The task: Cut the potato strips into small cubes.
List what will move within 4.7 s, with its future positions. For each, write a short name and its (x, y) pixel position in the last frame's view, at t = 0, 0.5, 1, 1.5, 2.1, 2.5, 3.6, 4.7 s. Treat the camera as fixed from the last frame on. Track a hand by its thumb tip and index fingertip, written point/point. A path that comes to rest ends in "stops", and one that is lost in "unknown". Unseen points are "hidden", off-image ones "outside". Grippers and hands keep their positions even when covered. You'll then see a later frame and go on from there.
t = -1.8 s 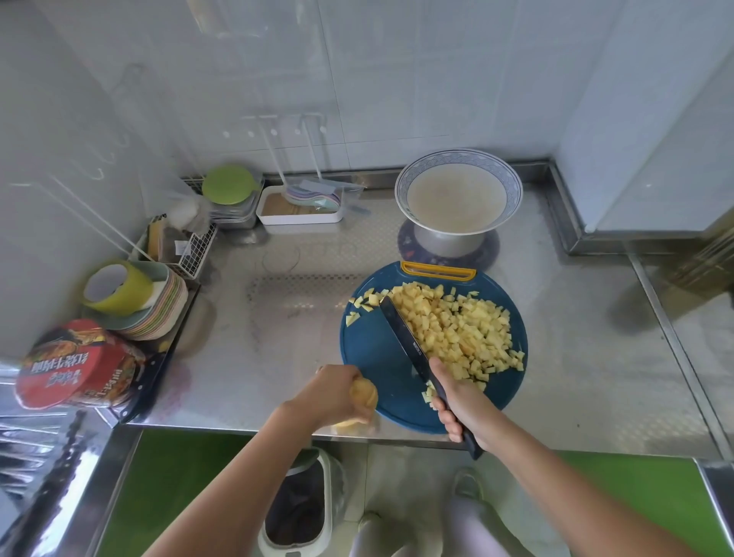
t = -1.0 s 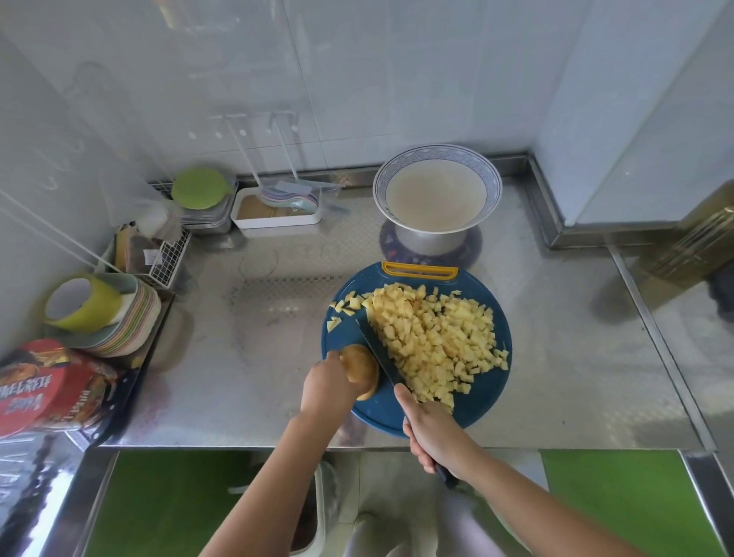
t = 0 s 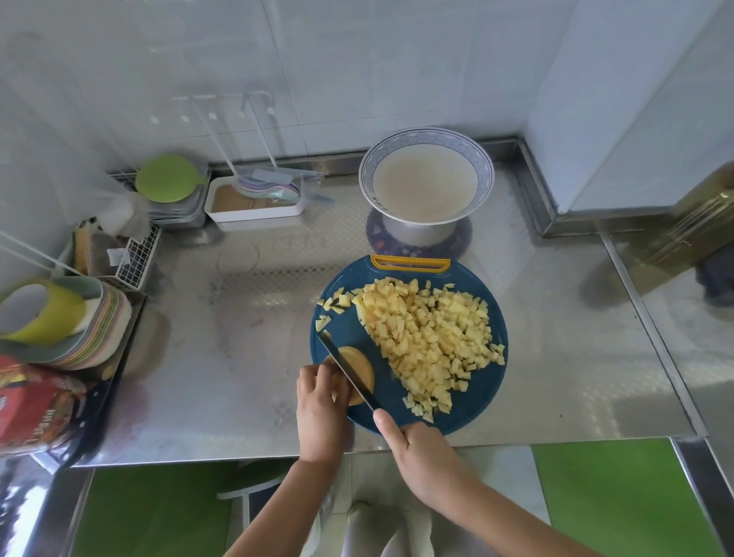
black-handled kitchen knife: (374, 404) (386, 393) (388, 394) (380, 400) (390, 397) (377, 401) (372, 398) (381, 384)
left hand: (340, 379)/(336, 365) (362, 389)/(335, 355) (364, 392)/(337, 353) (354, 385)/(339, 355) (369, 393)/(342, 354) (363, 388)/(339, 354) (360, 389)/(339, 360) (349, 386)/(334, 356)
right hand: (378, 411)/(403, 462) (393, 407)/(420, 456) (390, 404)/(418, 455) (387, 411)/(421, 463) (392, 408)/(418, 460) (382, 416)/(411, 469) (396, 411)/(405, 417) (382, 389)/(410, 435)

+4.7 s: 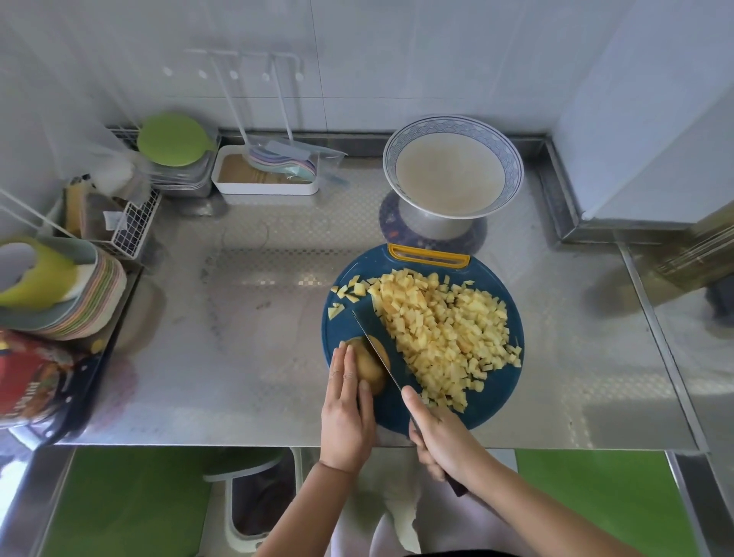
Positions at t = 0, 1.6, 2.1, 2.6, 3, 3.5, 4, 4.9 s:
black-handled kitchen knife: (399, 380) (373, 399) (377, 399) (379, 390) (382, 392) (377, 408) (370, 414) (366, 404)
right hand: (400, 386)/(427, 435) (378, 412)/(399, 456) (378, 395)/(399, 457) (380, 388)/(404, 443) (385, 389)/(411, 436) (384, 406)/(408, 470) (377, 417)/(405, 480) (367, 405)/(389, 451)

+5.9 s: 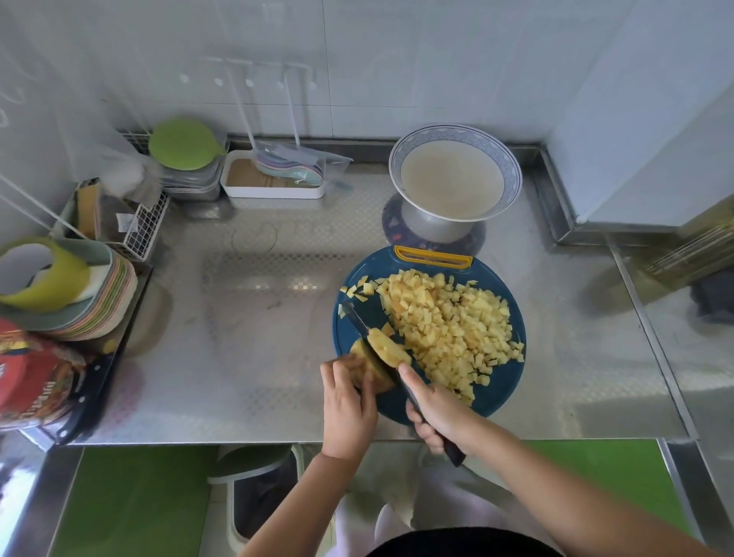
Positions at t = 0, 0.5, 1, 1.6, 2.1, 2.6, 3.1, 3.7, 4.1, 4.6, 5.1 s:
black-handled kitchen knife: (397, 376) (407, 372) (423, 401) (389, 408) (380, 404) (372, 402) (376, 389) (383, 395) (376, 400) (372, 396) (381, 395)
peeled yellow potato: (373, 364) (387, 354) (389, 366) (372, 365) stops
left hand: (366, 372)/(359, 368) (395, 372)/(411, 363) (399, 352)/(387, 355) (359, 379)/(351, 382) (360, 381)/(354, 380) (355, 381)/(352, 379) (361, 382)/(354, 379) (357, 381)/(355, 386) stops
right hand: (397, 363)/(418, 415) (391, 392)/(418, 408) (421, 431)/(450, 435) (383, 417)/(418, 467) (386, 417)/(415, 470) (378, 417)/(403, 464) (380, 403)/(403, 445) (389, 400)/(422, 445) (384, 408)/(409, 457) (381, 404)/(410, 454) (387, 397)/(406, 446)

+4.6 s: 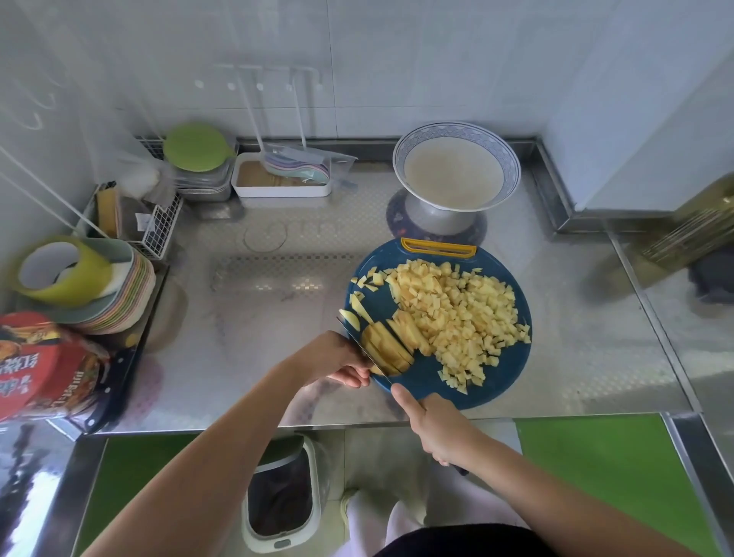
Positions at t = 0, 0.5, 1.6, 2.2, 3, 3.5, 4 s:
black-handled kitchen knife: (387, 377) (394, 377) (458, 340) (469, 345) (479, 358) (469, 370) (435, 381)
left hand: (369, 368)/(371, 371) (370, 367)/(371, 374) (347, 315)/(352, 312) (367, 318)/(378, 296) (375, 378)/(426, 317) (386, 382)/(413, 326) (404, 353)/(373, 309)
right hand: (395, 384)/(426, 430) (400, 379)/(421, 424) (460, 345)/(481, 395) (472, 350)/(492, 404) (482, 364)/(504, 417) (471, 375)/(475, 429) (439, 391)/(460, 440)

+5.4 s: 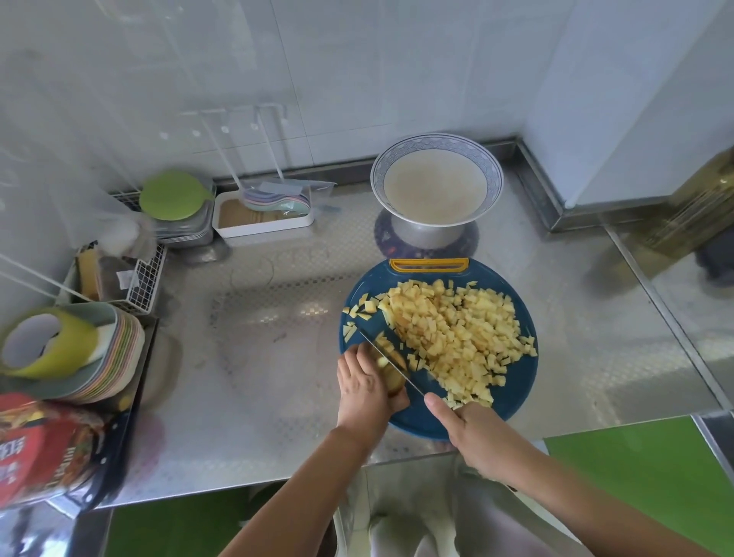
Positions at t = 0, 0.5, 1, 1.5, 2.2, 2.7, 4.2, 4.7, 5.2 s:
black-handled kitchen knife: (417, 389) (409, 377) (430, 378) (416, 403) (412, 399) (410, 385) (413, 400) (408, 400) (407, 390)
left hand: (403, 388)/(369, 346) (409, 412)/(369, 351) (413, 385)/(365, 338) (373, 366)/(365, 351) (374, 365)/(365, 353) (375, 360)/(370, 352) (363, 361)/(361, 358) (364, 366)/(365, 362) (362, 358)/(365, 361)
right hand: (426, 395)/(467, 442) (417, 377)/(453, 422) (431, 381)/(467, 425) (420, 401)/(464, 449) (421, 403)/(455, 451) (411, 380)/(450, 431) (418, 398)/(465, 447) (410, 402)/(439, 447) (406, 387)/(444, 437)

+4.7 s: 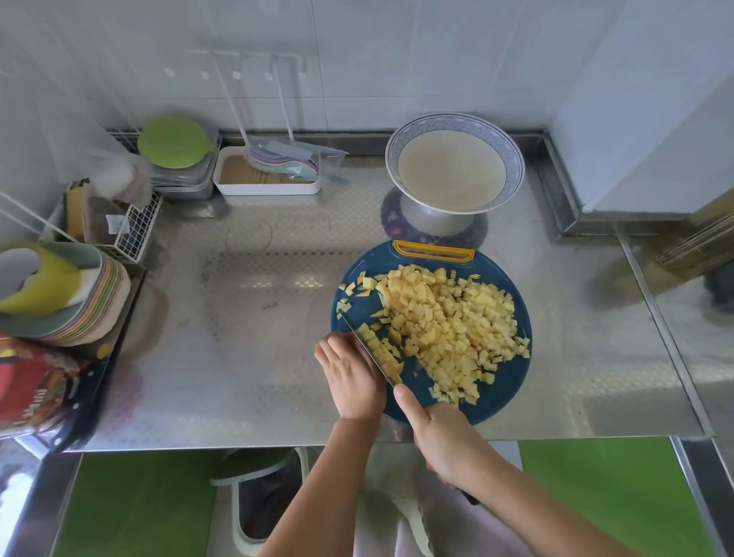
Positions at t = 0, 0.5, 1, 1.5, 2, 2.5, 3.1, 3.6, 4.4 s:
black-handled kitchen knife: (395, 387) (394, 377) (403, 367) (401, 389) (393, 399) (400, 390) (394, 387) (379, 365) (400, 381)
left hand: (353, 346)/(356, 342) (352, 338)/(355, 341) (357, 337)/(358, 340) (345, 344)/(346, 341) (350, 339)/(350, 344) (353, 339)/(351, 345) (351, 339)/(350, 347) (351, 341)/(351, 346) (344, 319)/(346, 315)
right hand: (396, 389)/(420, 437) (394, 373)/(425, 428) (407, 362)/(430, 417) (403, 388)/(432, 451) (398, 399)/(414, 443) (395, 381)/(427, 442) (390, 370)/(416, 431) (381, 365)/(401, 423) (401, 375)/(425, 430)

